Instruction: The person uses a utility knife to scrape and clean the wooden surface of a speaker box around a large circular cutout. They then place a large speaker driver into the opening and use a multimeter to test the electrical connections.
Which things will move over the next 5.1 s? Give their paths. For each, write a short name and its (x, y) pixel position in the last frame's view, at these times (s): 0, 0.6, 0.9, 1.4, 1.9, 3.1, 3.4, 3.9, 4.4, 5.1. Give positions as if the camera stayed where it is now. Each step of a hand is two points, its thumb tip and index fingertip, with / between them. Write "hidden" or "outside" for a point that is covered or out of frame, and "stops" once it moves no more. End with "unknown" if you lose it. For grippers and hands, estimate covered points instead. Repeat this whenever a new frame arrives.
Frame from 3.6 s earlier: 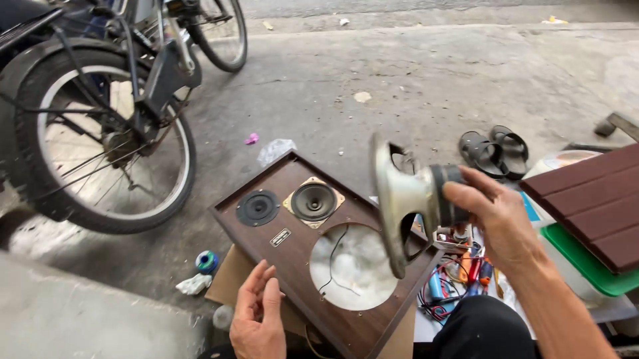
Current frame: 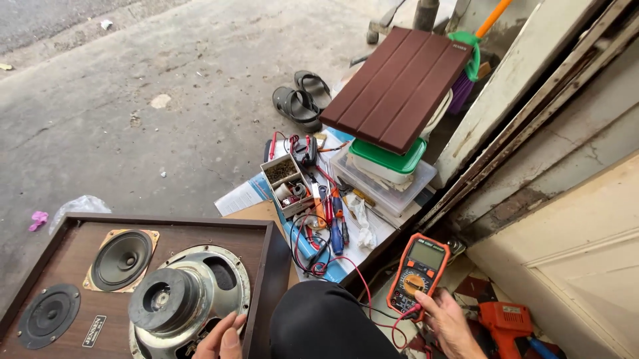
orange digital multimeter: (419, 276) (363, 199) (325, 203) (329, 201) (316, 195) (344, 204) (342, 203) (345, 203) (342, 204) (347, 202)
small metal dimmer with knob and cord: (456, 246) (456, 246) (456, 246) (456, 246) (456, 246) (456, 246) (456, 246) (456, 246) (449, 246) (439, 267)
right hand: (418, 289)/(420, 280) (394, 236)/(377, 199) (382, 239)/(367, 213) (364, 273)/(366, 242) (405, 272)/(402, 262) (443, 259)/(441, 273) (441, 273)/(440, 279) (428, 294)/(434, 297) (448, 256)/(454, 235) (435, 277)/(438, 254)

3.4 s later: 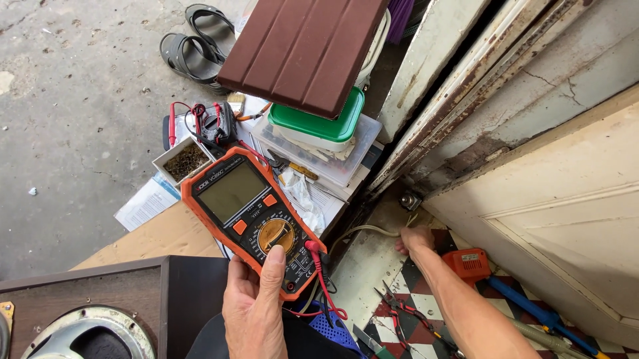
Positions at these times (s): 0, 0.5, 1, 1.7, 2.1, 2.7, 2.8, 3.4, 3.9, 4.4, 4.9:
orange digital multimeter: (254, 221) (255, 221) (260, 222) (266, 218) (268, 217) (252, 217) (250, 217) (254, 221) (255, 219) (260, 220) (291, 224)
small metal dimmer with knob and cord: (409, 200) (409, 200) (406, 201) (397, 227) (397, 226) (396, 227) (396, 227) (395, 224) (399, 236) (401, 215) (405, 209)
left hand: (275, 248)/(260, 230) (277, 248)/(263, 230) (276, 246)/(265, 233) (277, 246)/(266, 227) (280, 248)/(269, 225) (278, 246)/(263, 226) (277, 247)/(263, 228) (284, 246)/(269, 227) (285, 248)/(269, 232) (280, 252)/(264, 232) (283, 245)/(289, 232)
right hand: (401, 232)/(400, 239) (389, 261)/(395, 265) (406, 212)/(410, 189) (395, 238)/(395, 213) (396, 245)/(402, 212) (409, 249)/(409, 239) (405, 249)/(406, 239) (386, 219)/(397, 232) (386, 244)/(403, 224) (392, 220)/(409, 210) (397, 211)/(411, 204)

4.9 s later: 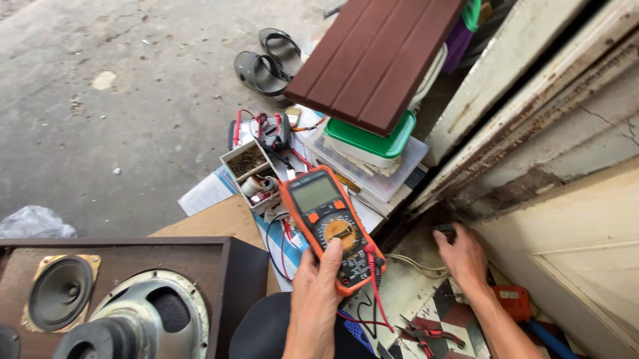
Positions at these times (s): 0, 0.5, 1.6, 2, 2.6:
orange digital multimeter: (332, 229) (385, 229) (333, 188) stops
small metal dimmer with knob and cord: (444, 232) (433, 249) hidden hidden hidden
left hand: (335, 238)/(338, 231) (389, 274)/(364, 244) outside outside outside
right hand: (436, 233)/(451, 229) (365, 264)/(365, 236) (202, 263)/(187, 189) (162, 249)/(164, 242) (160, 248)/(171, 203)

